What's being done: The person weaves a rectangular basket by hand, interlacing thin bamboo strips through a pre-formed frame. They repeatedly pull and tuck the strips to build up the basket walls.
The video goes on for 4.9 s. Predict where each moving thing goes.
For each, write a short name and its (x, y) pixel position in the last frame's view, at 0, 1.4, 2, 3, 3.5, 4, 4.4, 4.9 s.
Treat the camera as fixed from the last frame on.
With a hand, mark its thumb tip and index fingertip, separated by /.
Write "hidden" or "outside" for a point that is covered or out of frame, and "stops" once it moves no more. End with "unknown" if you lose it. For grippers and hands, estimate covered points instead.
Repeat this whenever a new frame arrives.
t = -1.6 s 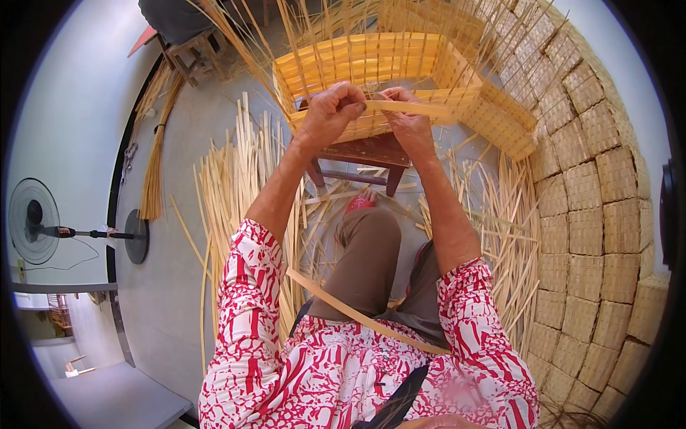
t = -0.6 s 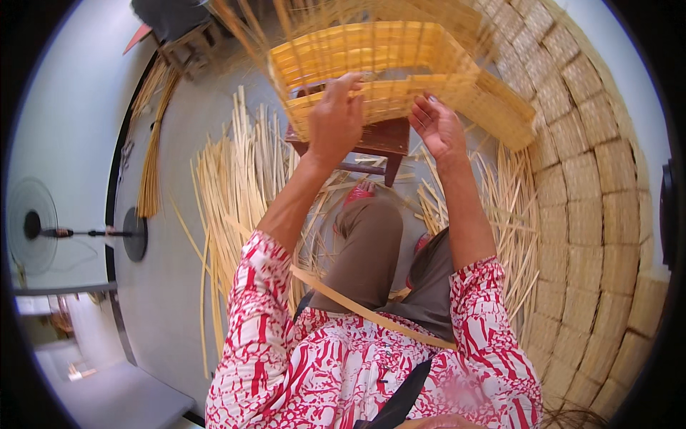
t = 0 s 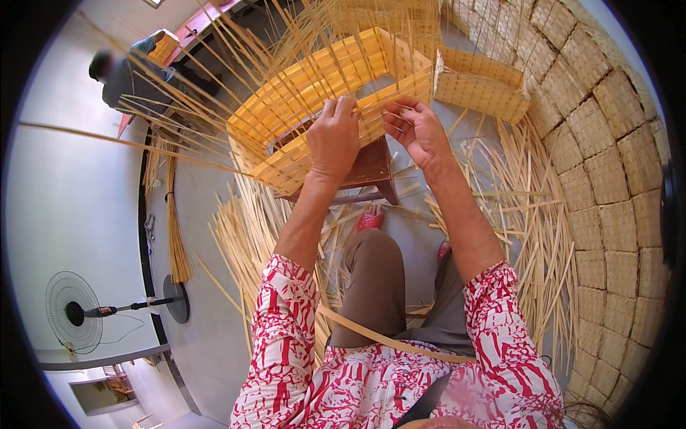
rectangular woven bamboo basket: (330, 109) (321, 112) (331, 118) (334, 110) (327, 127) (337, 126) (337, 126) (342, 113)
long flat bamboo strip: (391, 343) (391, 343) (391, 343) (391, 343) (391, 343) (348, 325) (350, 246) (411, 203)
flat bamboo strip: (381, 95) (375, 95) (382, 115) hidden hidden hidden hidden hidden
left hand: (357, 113)/(353, 105) (358, 102)/(359, 100) (360, 121)/(366, 113) (249, 148)/(239, 141) (256, 179)/(244, 175) (316, 310)/(313, 306) (336, 244)/(325, 240) (243, 112)/(222, 96)
right hand: (401, 108)/(397, 99) (402, 81)/(406, 66) (405, 94)/(408, 85) (377, 112)/(374, 108) (378, 113)/(367, 99) (370, 247)/(362, 246) (425, 282)/(421, 287) (503, 239)/(501, 244)

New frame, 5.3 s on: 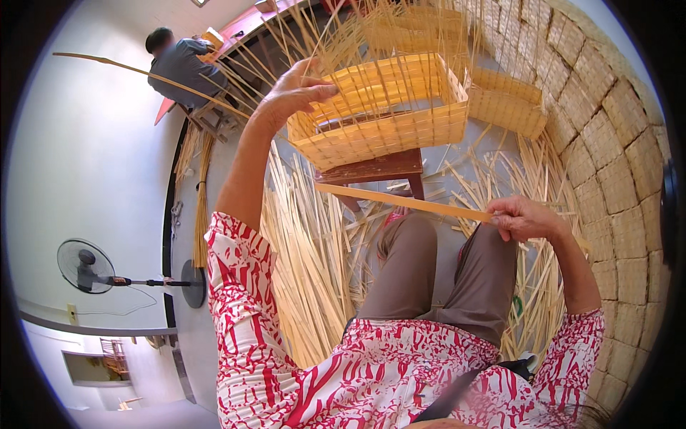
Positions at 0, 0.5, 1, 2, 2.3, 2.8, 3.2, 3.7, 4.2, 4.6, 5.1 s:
rectangular woven bamboo basket: (377, 110) (385, 114) (394, 114) (371, 123) (354, 114) (360, 113) (360, 112) (358, 121) (359, 112) stops
long flat bamboo strip: (413, 204) (417, 201) (493, 193) (555, 174) (525, 101) (501, 125) (474, 103) (481, 125) (440, 113) stops
left hand: (333, 88)/(321, 70) (368, 81)/(347, 42) (403, 82)/(394, 50) (426, 85)/(439, 77) (384, 107)/(402, 99) (393, 139)/(404, 125) (362, 77)/(337, 55) (332, 130)/(308, 109) (356, 132)/(340, 103) (359, 129)/(347, 110) (349, 135)/(342, 115)
right hand: (494, 220)/(488, 226) (494, 213)/(490, 215) (553, 230)/(549, 236) (587, 239)/(583, 232) (599, 221)/(594, 207) (444, 109)/(443, 108) (445, 113)/(448, 114) (458, 141)/(456, 131) (460, 120)/(457, 113) (470, 116)/(465, 111) (457, 118)/(454, 113)

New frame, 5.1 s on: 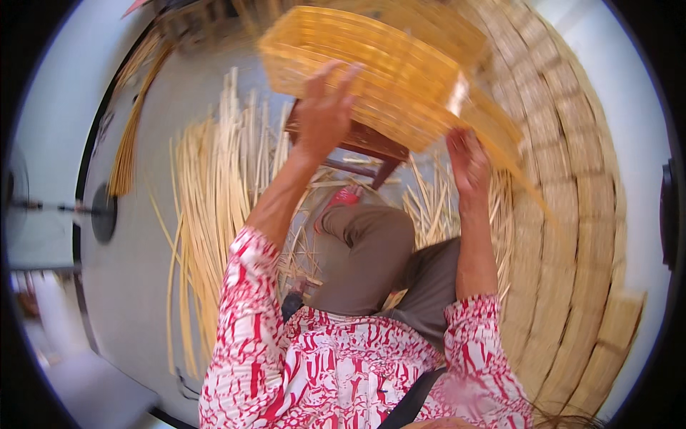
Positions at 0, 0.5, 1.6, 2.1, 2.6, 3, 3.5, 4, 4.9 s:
rectangular woven bamboo basket: (364, 75) (378, 70) (379, 85) (386, 74) (370, 77) (368, 71) stops
long flat bamboo strip: (456, 121) (472, 150) (454, 136) (445, 128) (442, 110) (446, 169) (442, 206) (449, 188) (479, 92)
left hand: (357, 97)/(365, 72) (419, 113)/(419, 108) (389, 150)/(391, 144) (390, 142)/(385, 131) (362, 130)/(355, 124) (367, 127)/(360, 117) (366, 129)/(360, 120) (359, 125)/(357, 116) (356, 116)/(352, 113)
right hand: (470, 134)/(468, 126) (435, 129)/(432, 121) (404, 149)/(428, 143) (407, 138)/(426, 126) (437, 113)/(425, 101) (406, 112)/(383, 89) (414, 98)/(407, 90) (449, 87)/(434, 82) (460, 101)/(449, 96)

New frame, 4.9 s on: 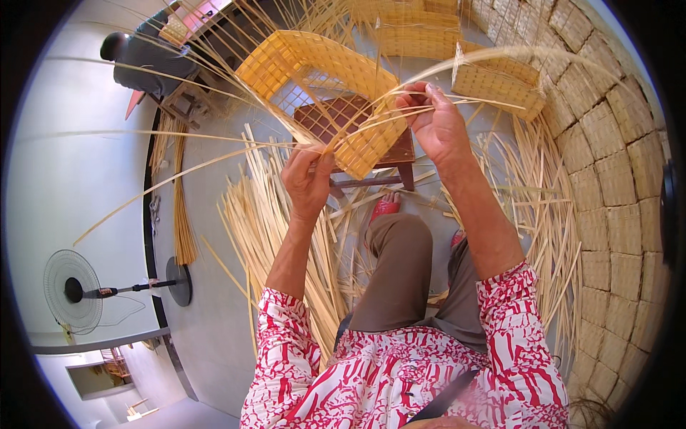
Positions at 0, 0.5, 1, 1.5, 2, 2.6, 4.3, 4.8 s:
rectangular woven bamboo basket: (325, 102) (329, 104) (329, 111) (331, 116) (321, 113) (330, 120) (331, 108) (340, 117)
long flat bamboo strip: (439, 66) (428, 63) (423, 83) (417, 92) (403, 101) (410, 123) (441, 131) (432, 129)
left hand: (332, 153)/(328, 151) (334, 147)/(330, 141) (320, 161)/(319, 136) (314, 151)/(311, 151) (316, 164)/(274, 147) (268, 135)/(281, 125) (351, 152)/(348, 152) (364, 173)/(365, 174)
right hand: (429, 84)/(415, 85) (432, 91)/(415, 105) (420, 96)/(412, 100) (415, 83)/(408, 84) (409, 91)/(404, 96) (390, 124)/(381, 129) (372, 153)/(379, 149) (380, 167)/(401, 149)

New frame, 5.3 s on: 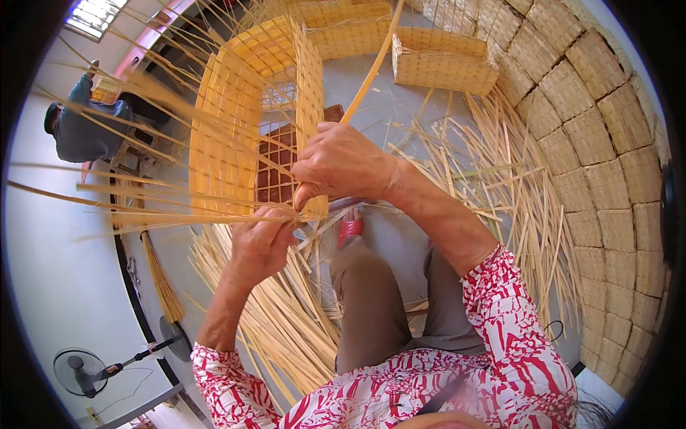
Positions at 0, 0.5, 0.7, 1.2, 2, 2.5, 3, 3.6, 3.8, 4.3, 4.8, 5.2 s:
rectangular woven bamboo basket: (260, 123) (238, 157) (244, 134) (241, 127) (239, 130) (245, 130) (252, 139) (246, 130) (242, 130) (253, 126) (240, 122) (237, 117)
long flat bamboo strip: (354, 107) (318, 120) (328, 100) (381, 109) (439, 158) (304, 83) (295, 101) (314, 105) (303, 111) (320, 99) (342, 105) (351, 161)
left hand: (290, 219)/(294, 219) (273, 192)/(262, 187) (257, 191)/(253, 190) (270, 190)/(263, 186) (259, 190)/(253, 184) (253, 187)/(250, 184) (252, 198)/(241, 197) (208, 196)/(178, 206) (199, 201)/(183, 203) (202, 209)/(177, 214) (268, 144)/(262, 138) (272, 149)/(263, 145)
right hand: (299, 211)/(317, 182) (279, 169)/(290, 148) (288, 160)/(287, 153) (290, 122)/(272, 135) (264, 140)/(260, 131) (295, 106)/(284, 124) (273, 148)/(272, 131) (317, 93)/(315, 100) (324, 87)/(319, 92) (321, 82)/(317, 90) (335, 98)/(326, 100) (272, 140)/(251, 103)

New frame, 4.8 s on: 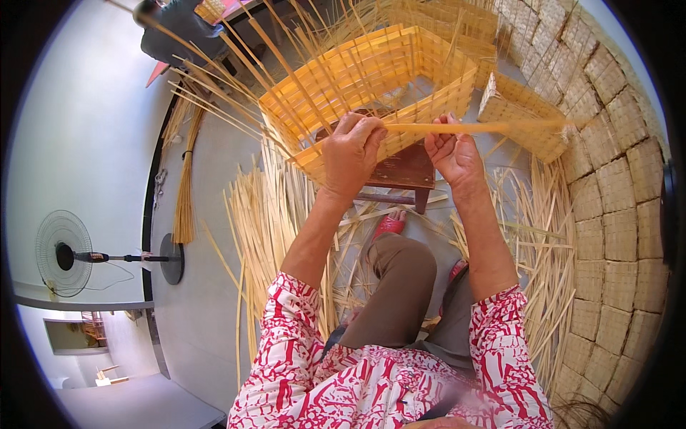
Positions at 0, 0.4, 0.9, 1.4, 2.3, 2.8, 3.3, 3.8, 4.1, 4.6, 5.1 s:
long flat bamboo strip: (456, 128) (451, 180) (448, 195) (429, 98) (480, 178) (465, 103) (469, 109) (489, 150) (466, 198) (514, 196) (479, 109)
left hand: (384, 130)/(381, 122) (386, 136)/(380, 129) (384, 137)/(378, 132) (366, 116)/(370, 110) (398, 127)/(395, 121) (396, 111)/(394, 105) (355, 119)/(348, 101) (408, 128)/(404, 122) (409, 131)/(405, 124) (410, 133)/(406, 127) (409, 108)/(411, 106)
right hand: (448, 116)/(440, 113) (399, 132)/(390, 90) (395, 131)/(388, 107) (398, 136)/(397, 120) (430, 109)/(416, 92) (440, 106)/(435, 100) (467, 129)/(463, 118) (490, 124)/(479, 121) (412, 127)/(413, 95) (463, 101)/(468, 84) (477, 105)/(480, 94)

